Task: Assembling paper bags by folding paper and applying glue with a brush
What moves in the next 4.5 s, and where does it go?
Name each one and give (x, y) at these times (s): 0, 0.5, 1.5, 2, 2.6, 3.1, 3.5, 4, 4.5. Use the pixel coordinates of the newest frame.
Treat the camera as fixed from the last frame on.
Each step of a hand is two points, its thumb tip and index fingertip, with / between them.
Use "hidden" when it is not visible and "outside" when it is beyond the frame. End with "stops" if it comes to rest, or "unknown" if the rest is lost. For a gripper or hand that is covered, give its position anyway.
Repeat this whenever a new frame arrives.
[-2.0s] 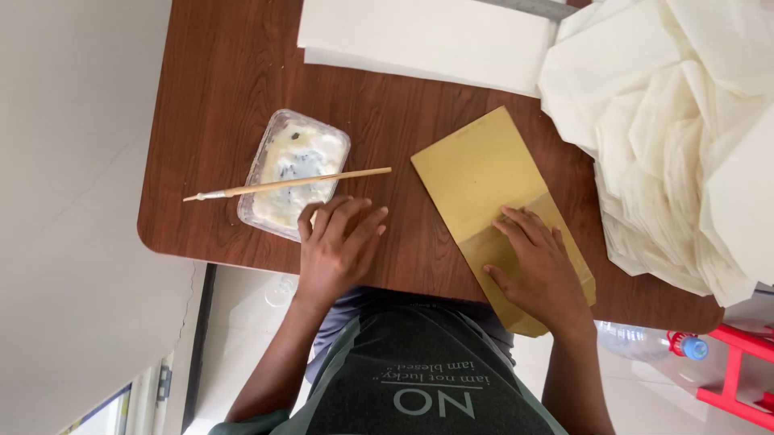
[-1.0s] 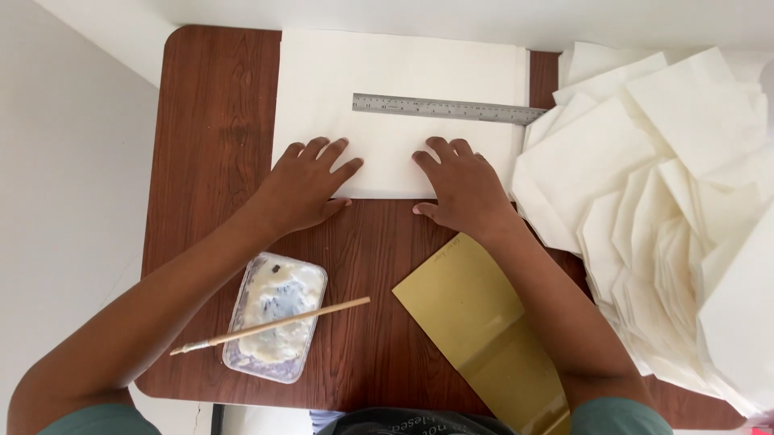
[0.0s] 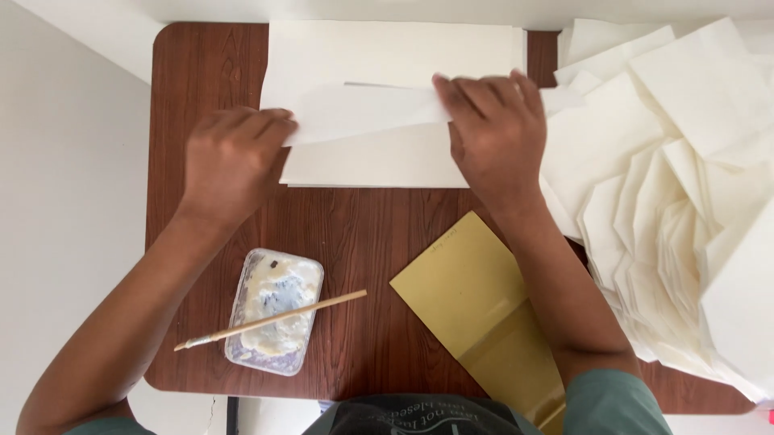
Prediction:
white paper sheet: (393, 106) (398, 342) outside outside (570, 409) (515, 381) (531, 376) (521, 373) (499, 338)
gold cardboard template: (490, 321) (490, 321) (490, 275) (384, 284) (181, 320) (182, 355) (182, 381) (195, 384) (193, 381)
left hand: (279, 123)/(298, 127) (276, 402)/(165, 412) (497, 396)/(510, 392) (413, 382)/(397, 391) outside outside outside outside outside
right hand: (455, 89)/(439, 79) (634, 346)/(599, 336) outside outside outside outside outside outside outside/(467, 401)

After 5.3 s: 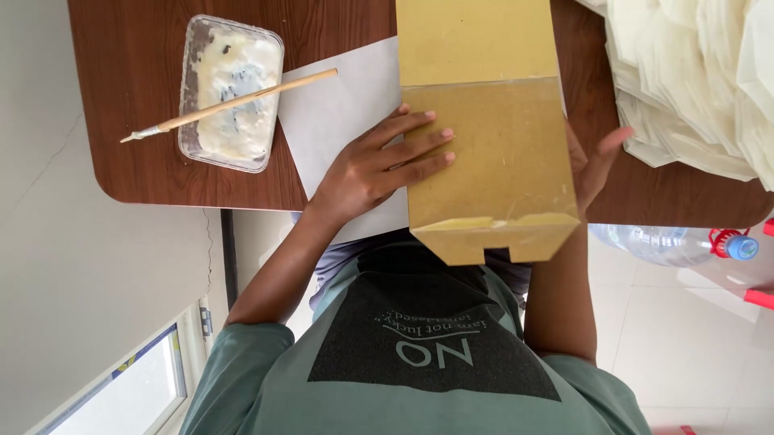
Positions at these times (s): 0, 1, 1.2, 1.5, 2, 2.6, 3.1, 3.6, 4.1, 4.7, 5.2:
white paper sheet: (381, 127) (381, 127) (381, 127) (381, 127) (400, 148) (425, 127) stops
gold cardboard template: (481, 97) (461, 86) (442, 92) (442, 80) (475, 52) (423, 43) (424, 47) (434, 43) (440, 36) stops
clear plastic glue tub: (231, 94) (221, 99) (221, 101) (188, 117) (197, 109) stops
wooden glue brush: (230, 104) (218, 109) (218, 110) (186, 123) (202, 120) stops
left hand: (432, 161)/(451, 157) (281, 159)/(168, 155) (272, 156)/(173, 151) (246, 157)/(151, 174) (381, 199)/(370, 154) (353, 153)/(357, 129) (361, 139)/(342, 121) (374, 140)/(344, 95) stops
right hand: (619, 137)/(550, 100) (517, 144)/(511, 128) (492, 147)/(491, 133) (491, 134)/(495, 110) (519, 112)/(519, 88) (475, 104)/(522, 53) (447, 190)/(458, 145) (450, 186)/(461, 160) (457, 177)/(465, 151) stops

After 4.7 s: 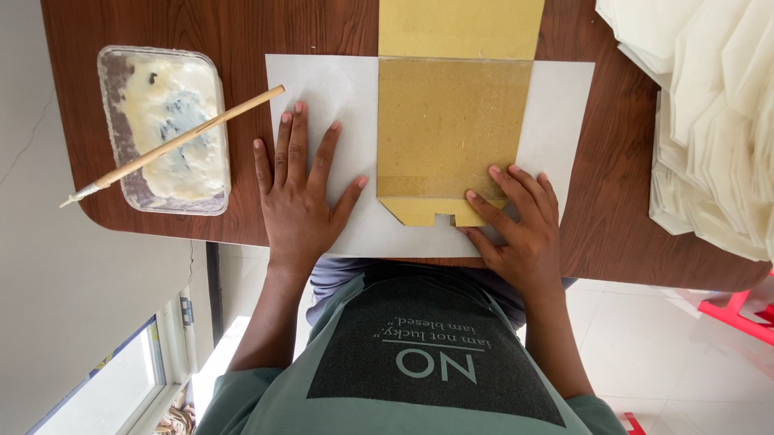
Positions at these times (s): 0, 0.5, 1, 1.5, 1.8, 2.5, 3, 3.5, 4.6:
white paper sheet: (426, 157) (426, 157) (426, 157) (426, 157) (426, 157) (439, 160) (448, 161) stops
right hand: (460, 222)/(469, 195) (460, 220)/(470, 194) (460, 221)/(469, 195) (469, 223)/(471, 199) (470, 210)/(472, 197) (471, 211)/(472, 187) (473, 208)/(473, 179) (476, 211)/(468, 190) (373, 281)/(364, 224)

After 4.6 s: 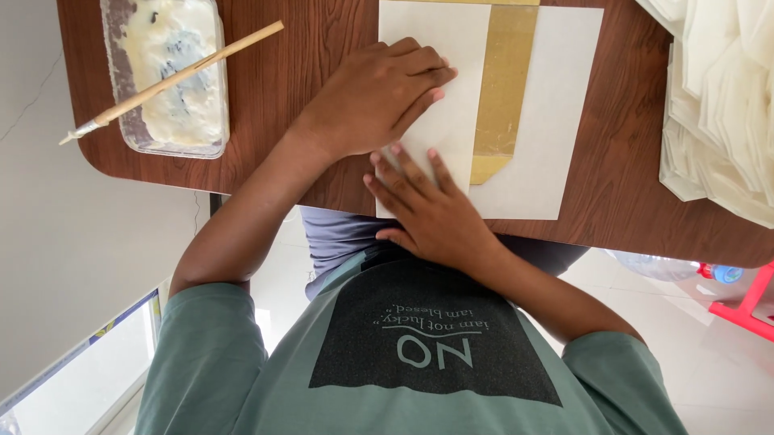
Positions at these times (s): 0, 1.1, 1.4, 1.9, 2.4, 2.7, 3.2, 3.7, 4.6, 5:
gold cardboard template: (505, 48) (505, 48) (505, 48) (505, 48) (505, 48) (505, 48) (505, 48) (505, 48) outside outside
left hand: (442, 93)/(451, 74) (464, 153)/(483, 44) (467, 158)/(483, 40) (465, 158)/(482, 42) (464, 161)/(480, 40) (464, 163)/(477, 32) (463, 164)/(473, 30) (466, 160)/(477, 31) (466, 165)/(474, 28) (467, 154)/(504, 80)
right hand: (373, 236)/(365, 175) (504, 67)/(523, 12) (553, 48)/(588, 14) (569, 56)/(596, 36) (517, 67)/(531, 91) (485, 62)/(501, 84) (478, 66)/(496, 86) (481, 78)/(474, 90) (512, 118)/(512, 47) (547, 60)/(584, 35)

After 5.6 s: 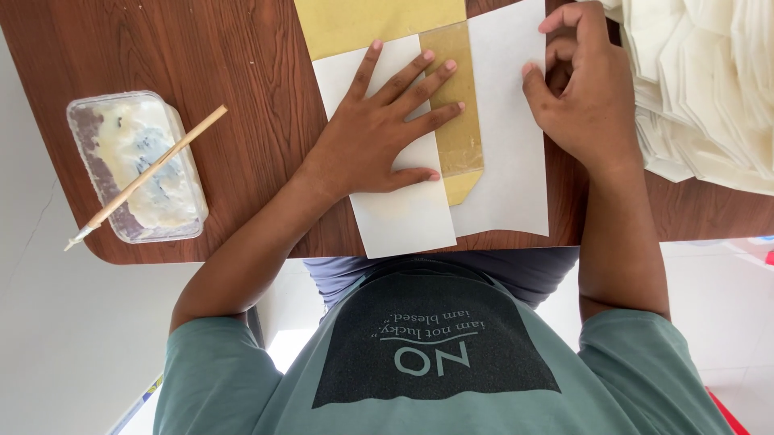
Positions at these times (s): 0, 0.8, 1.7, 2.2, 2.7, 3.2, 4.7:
left hand: (448, 174)/(463, 104) (451, 174)/(464, 105) (462, 177)/(474, 105) (466, 170)/(471, 98) (406, 141)/(403, 88) (416, 161)/(419, 79) (413, 139)/(410, 59)
right hand: (530, 65)/(550, 33) (526, 75)/(549, 19) (526, 51)/(538, 72) (525, 55)/(537, 77) (508, 62)/(520, 85) (426, 79)/(442, 108) (443, 90)/(421, 81)

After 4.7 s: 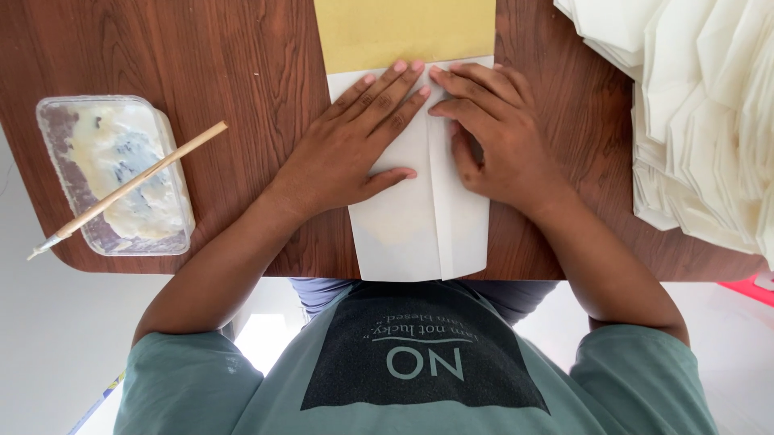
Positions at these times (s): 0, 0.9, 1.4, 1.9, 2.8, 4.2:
left hand: (421, 169)/(427, 89) (415, 224)/(420, 111) (408, 246)/(420, 100) (402, 245)/(425, 108) (412, 223)/(428, 107) (397, 238)/(393, 104)
right hand: (457, 124)/(436, 114) (443, 119)/(460, 84) (423, 125)/(456, 78) (428, 157)/(449, 86) (458, 194)/(468, 113) (450, 206)/(445, 112)

